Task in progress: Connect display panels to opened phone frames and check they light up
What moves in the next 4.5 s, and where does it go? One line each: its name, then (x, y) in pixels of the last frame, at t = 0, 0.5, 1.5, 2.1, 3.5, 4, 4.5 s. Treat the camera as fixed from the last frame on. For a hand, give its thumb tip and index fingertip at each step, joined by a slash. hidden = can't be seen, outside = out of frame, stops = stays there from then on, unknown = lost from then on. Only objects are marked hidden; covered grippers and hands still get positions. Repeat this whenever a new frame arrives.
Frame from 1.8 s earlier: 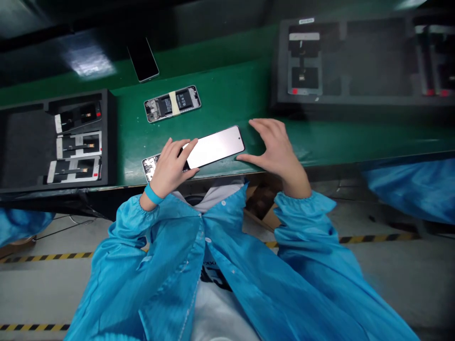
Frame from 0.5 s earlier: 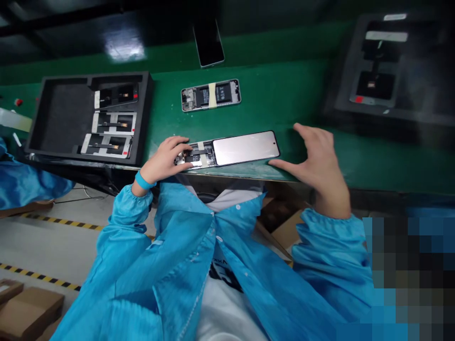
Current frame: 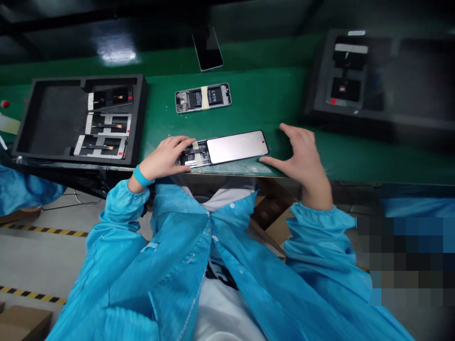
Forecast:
black display panel with flex cable: (237, 147) (237, 147) (237, 147) (208, 132) outside outside hidden
left hand: (187, 169)/(195, 142) (184, 167)/(194, 144) (186, 155)/(181, 155) (193, 136)/(188, 123) (120, 123)/(114, 114) unknown
right hand: (259, 159)/(276, 126) (259, 160)/(276, 126) (252, 159)/(261, 131) (228, 135)/(223, 131) outside unknown

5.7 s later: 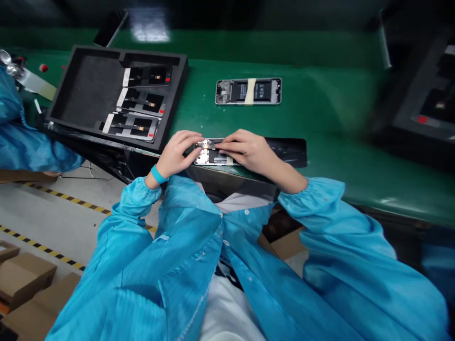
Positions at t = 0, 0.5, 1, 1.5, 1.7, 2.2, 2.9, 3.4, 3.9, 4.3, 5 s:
left hand: (202, 149)/(204, 140) (204, 158)/(208, 145) (203, 158)/(210, 150) (202, 160)/(210, 149) (203, 161)/(206, 137) (208, 167)/(207, 134) (212, 164)/(223, 138) stops
right hand: (221, 151)/(213, 148) (222, 154)/(217, 152) (222, 153)/(217, 152) (222, 154)/(215, 150) (216, 158)/(210, 149) (208, 158)/(205, 152) (304, 157)/(318, 128) (284, 170)/(289, 147) (315, 167)/(333, 144) (319, 166)/(333, 145) (316, 166)/(323, 150)

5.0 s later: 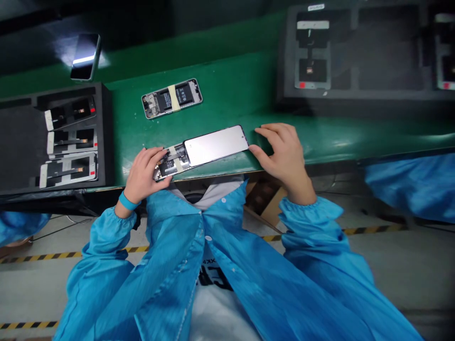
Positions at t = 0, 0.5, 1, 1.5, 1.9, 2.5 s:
left hand: (171, 176)/(167, 152) (169, 176)/(165, 150) (168, 177)/(164, 150) (170, 177)/(164, 152) (169, 177)/(163, 146) (167, 157)/(165, 160)
right hand: (249, 147)/(251, 131) (263, 140)/(252, 132) (270, 139)/(257, 134) (269, 140)/(258, 137) (265, 141)/(258, 138) (226, 164)/(226, 135)

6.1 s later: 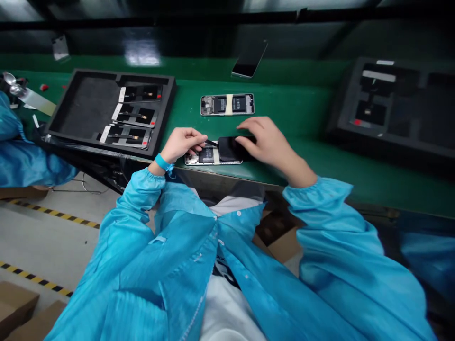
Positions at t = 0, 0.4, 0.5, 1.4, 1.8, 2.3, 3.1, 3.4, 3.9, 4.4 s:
black display panel with flex cable: (243, 148) (252, 148) stops
left hand: (209, 136)/(202, 141) (194, 142)/(195, 137) (192, 151)/(194, 141) (194, 160)/(201, 151) (194, 163)/(199, 146) (205, 165)/(215, 143) (204, 166)/(210, 142) stops
right hand: (235, 140)/(233, 135) (205, 148)/(199, 145) (206, 150)/(200, 148) (206, 152)/(202, 151) (203, 154)/(197, 147) (252, 160)/(249, 126) (262, 165)/(262, 143) (278, 165)/(289, 136) stops

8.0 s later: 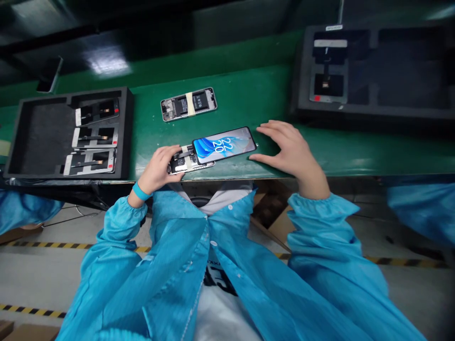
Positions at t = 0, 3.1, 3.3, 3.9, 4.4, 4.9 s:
black display panel with flex cable: hidden hidden outside (207, 193) (217, 166) (212, 147)
left hand: (182, 173)/(181, 149) (171, 159)/(172, 149) (173, 160)/(173, 150) (202, 169)/(209, 164) (192, 160)/(191, 157) (174, 149)/(172, 149)

